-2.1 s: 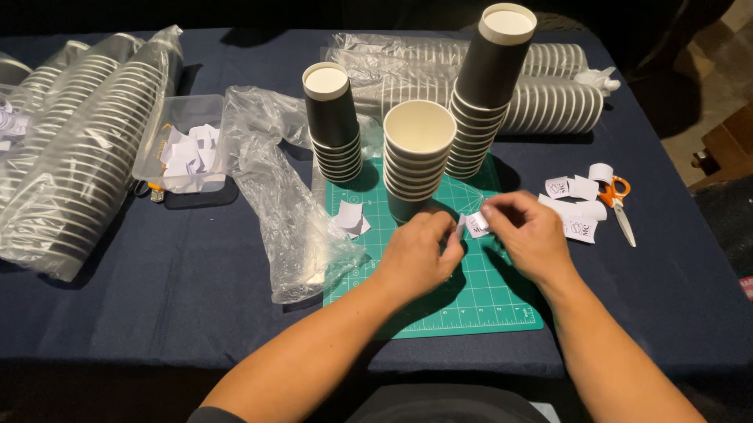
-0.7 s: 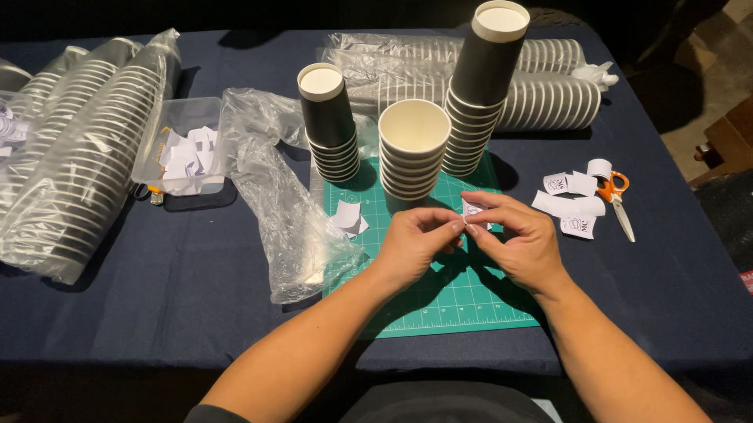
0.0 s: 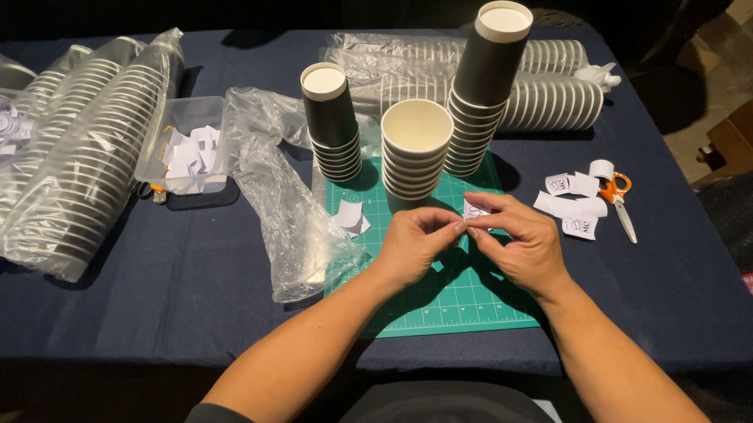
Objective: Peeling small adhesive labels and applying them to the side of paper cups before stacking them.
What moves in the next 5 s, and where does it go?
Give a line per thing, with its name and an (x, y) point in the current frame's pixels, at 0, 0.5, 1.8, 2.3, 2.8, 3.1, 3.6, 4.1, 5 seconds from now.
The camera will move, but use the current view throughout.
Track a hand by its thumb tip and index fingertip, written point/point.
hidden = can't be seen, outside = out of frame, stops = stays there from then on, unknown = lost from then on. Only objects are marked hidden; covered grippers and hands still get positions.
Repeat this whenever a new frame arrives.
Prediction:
stack of black paper cups: (414, 157) (414, 157) (414, 157) (414, 157) (414, 157) (414, 157) (414, 157) (418, 147) (432, 158)
black paper cup: (408, 204) (408, 204) (408, 204) (408, 204) (408, 204) (408, 204) (408, 204) (421, 201) (430, 212)
small white printed label: (475, 211) (475, 211) (469, 220) (501, 186) (467, 208) (446, 228) (463, 219) (512, 179) (522, 167)
left hand: (464, 227)/(463, 221) (464, 228)/(463, 222) (464, 230)/(464, 227) (358, 212)/(352, 204) (408, 219)/(414, 218) (433, 227)/(436, 227) (410, 207)/(406, 199) (444, 176)/(423, 160) (445, 203)/(420, 165)
right hand: (467, 229)/(466, 223) (468, 228)/(465, 223) (468, 225)/(469, 225) (521, 189)/(517, 190) (476, 216)/(478, 217) (451, 246)/(448, 241) (475, 216)/(476, 217) (523, 195)/(523, 188) (524, 196)/(534, 178)

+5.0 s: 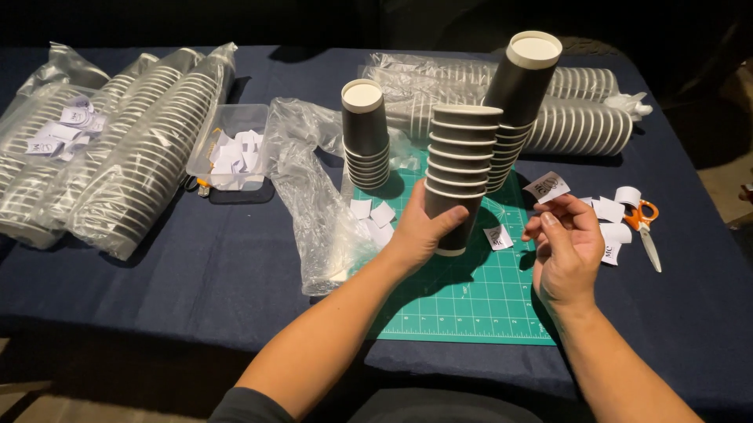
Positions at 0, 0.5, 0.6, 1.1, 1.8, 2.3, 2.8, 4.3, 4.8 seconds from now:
stack of black paper cups: (459, 173) (456, 177) (452, 177) (451, 177) (455, 178) (464, 182) (471, 186) (590, 187) (474, 276)
black paper cup: (453, 224) (453, 229) (452, 227) (452, 225) (453, 226) (459, 234) (464, 241) (475, 270) (416, 186)
black paper cup: hidden hidden hidden hidden hidden hidden hidden (557, 218) (496, 323)
small white printed label: (546, 187) (546, 190) (538, 207) (473, 231) (467, 227) (464, 233) (471, 233) (478, 274) (426, 184)
left hand: (469, 216)/(447, 179) (480, 211)/(456, 192) (462, 192)/(451, 195) (435, 192)/(447, 195) (435, 195)/(449, 195) (440, 200)/(469, 199) (452, 208)/(462, 197) (496, 288)/(487, 266) (430, 173)/(412, 160)
right hand: (547, 215)/(558, 198) (545, 213)/(559, 201) (539, 213)/(547, 208) (479, 228)/(485, 231) (472, 224)/(483, 228) (473, 220)/(500, 208) (449, 227)/(471, 205) (607, 181)/(560, 174) (460, 288)/(456, 256)

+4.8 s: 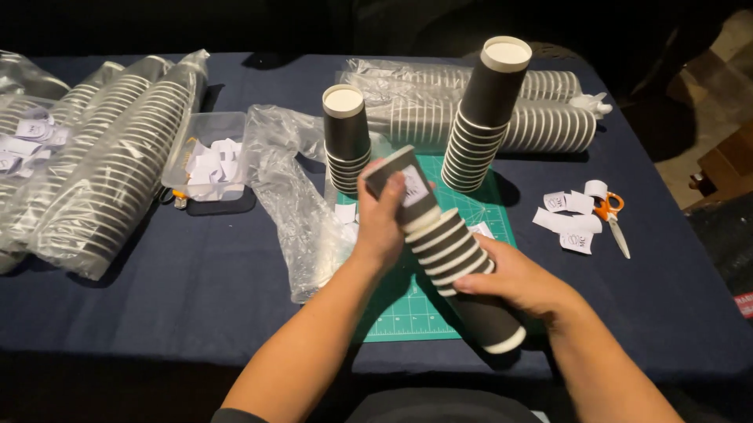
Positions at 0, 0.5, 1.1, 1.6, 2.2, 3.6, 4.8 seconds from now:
stack of black paper cups: (461, 273) (414, 215) (403, 182) (424, 176) stops
black paper cup: (402, 188) (379, 160) (392, 143) (430, 148) stops
black paper cup: (486, 317) (437, 253) (421, 234) (418, 220) stops
small white printed label: (481, 230) (481, 230) (481, 230) (491, 210) (476, 222) (487, 218) (488, 220)
left hand: (415, 175)/(396, 162) (371, 168)/(375, 155) (425, 187)/(379, 146) (422, 198)/(365, 153) (467, 225)/(466, 228) (472, 234)/(471, 228) (474, 235)/(475, 230)
right hand: (449, 286)/(443, 255) (429, 282)/(428, 244) (481, 237)/(483, 207) (495, 213)/(500, 203) (472, 230)/(484, 211) (474, 237)/(475, 226) (477, 239)/(477, 229)

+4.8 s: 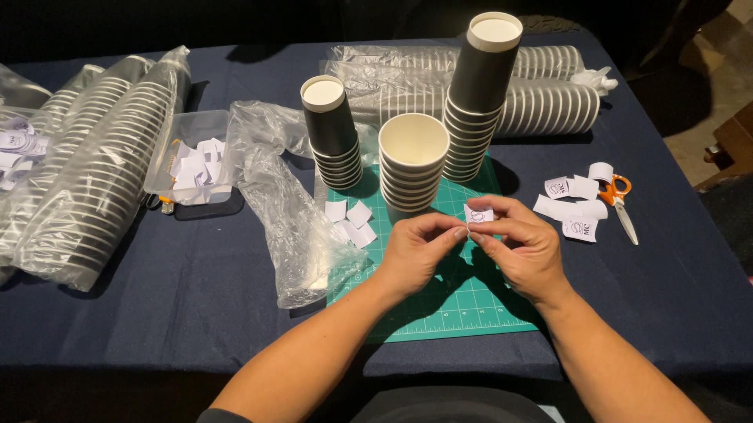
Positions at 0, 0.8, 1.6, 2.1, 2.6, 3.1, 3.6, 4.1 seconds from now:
stack of black paper cups: (412, 169) (412, 169) (412, 169) (412, 169) (412, 169) (414, 169) (420, 160) (431, 172)
black paper cup: (414, 141) (414, 141) (414, 141) (414, 141) (414, 141) (416, 135) (413, 94) (428, 113)
black paper cup: (406, 215) (406, 215) (406, 215) (406, 215) (406, 215) (414, 218) (428, 211) (437, 221)
small white printed label: (479, 215) (465, 219) (497, 196) (448, 233) (452, 240) (501, 197) (510, 186) (467, 226)
left hand: (467, 230)/(469, 224) (465, 234)/(465, 231) (320, 207)/(318, 207) (444, 241)/(446, 243) (439, 245)/(437, 241) (449, 211)/(406, 169) (415, 179)/(435, 179) (418, 179)/(439, 195)
right hand: (469, 235)/(469, 224) (468, 235)/(470, 228) (517, 198)/(514, 199) (453, 247)/(455, 245) (462, 236)/(463, 236) (517, 199)/(515, 197) (529, 198)/(524, 192) (472, 221)/(477, 223)

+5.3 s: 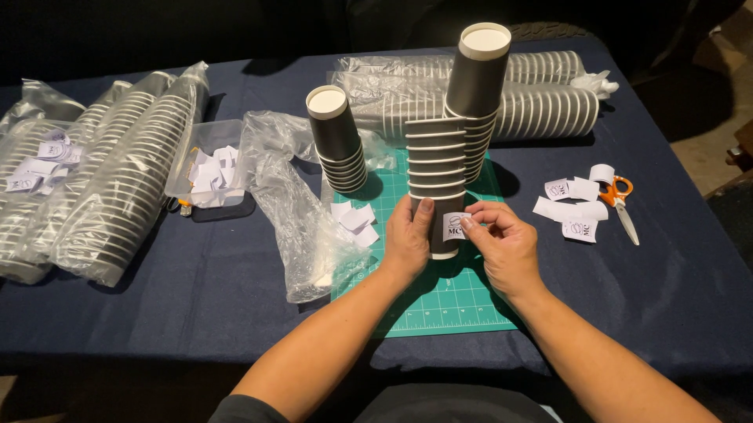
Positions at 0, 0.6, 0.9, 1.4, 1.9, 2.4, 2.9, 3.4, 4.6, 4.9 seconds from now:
stack of black paper cups: (438, 181) (446, 185) (453, 187) (447, 186) (457, 188) (535, 180) (472, 260) (415, 221) (417, 191) (410, 175)
black paper cup: (435, 125) (447, 126) (457, 129) (449, 126) (460, 127) (569, 128) (434, 211) (389, 189) hidden hidden
black paper cup: (442, 228) (445, 234) (451, 238) (448, 235) (454, 240) (470, 268) (380, 180) (374, 165) (418, 164) (412, 145)
small white printed label: (455, 227) (452, 232) (456, 240) (456, 233) (458, 237) (475, 279) (387, 174) (383, 173) hidden hidden
left hand: (435, 197)/(435, 209) (434, 200)/(452, 202) (448, 211)/(450, 196) (438, 202)/(452, 199) (442, 200)/(460, 206) (487, 279)/(480, 260) (369, 165)/(387, 167) (372, 173)/(397, 172) (450, 217)/(398, 160) (431, 200)/(386, 151)
right hand: (461, 220)/(468, 221) (458, 220)/(478, 203) (443, 224)/(461, 198) (440, 234)/(453, 212) (474, 207)/(462, 208) (537, 184)/(510, 171) (466, 287)/(446, 230) (416, 274)/(458, 195) (551, 228)/(550, 209) (580, 232)/(581, 218)

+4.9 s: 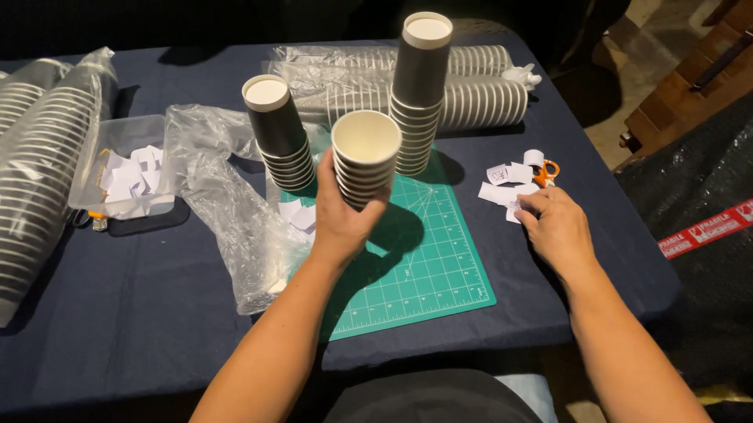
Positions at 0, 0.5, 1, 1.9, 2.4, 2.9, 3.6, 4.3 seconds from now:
small white printed label: (516, 211) (499, 210) (440, 219) (425, 229) (404, 206) (424, 196) (429, 196) (430, 198)
left hand: (388, 193)/(337, 144) (396, 220)/(394, 205) (413, 216)/(422, 234) (411, 223)/(410, 230) (403, 213)/(408, 220) (408, 217)/(411, 214) (414, 216)/(411, 213) (415, 221)/(414, 217)
right hand: (521, 214)/(521, 201) (509, 203)/(506, 191) (452, 206)/(450, 197) (434, 223)/(433, 202) (408, 221)/(407, 215) (419, 216)/(419, 207) (422, 215)/(421, 210) (426, 217)/(421, 214)

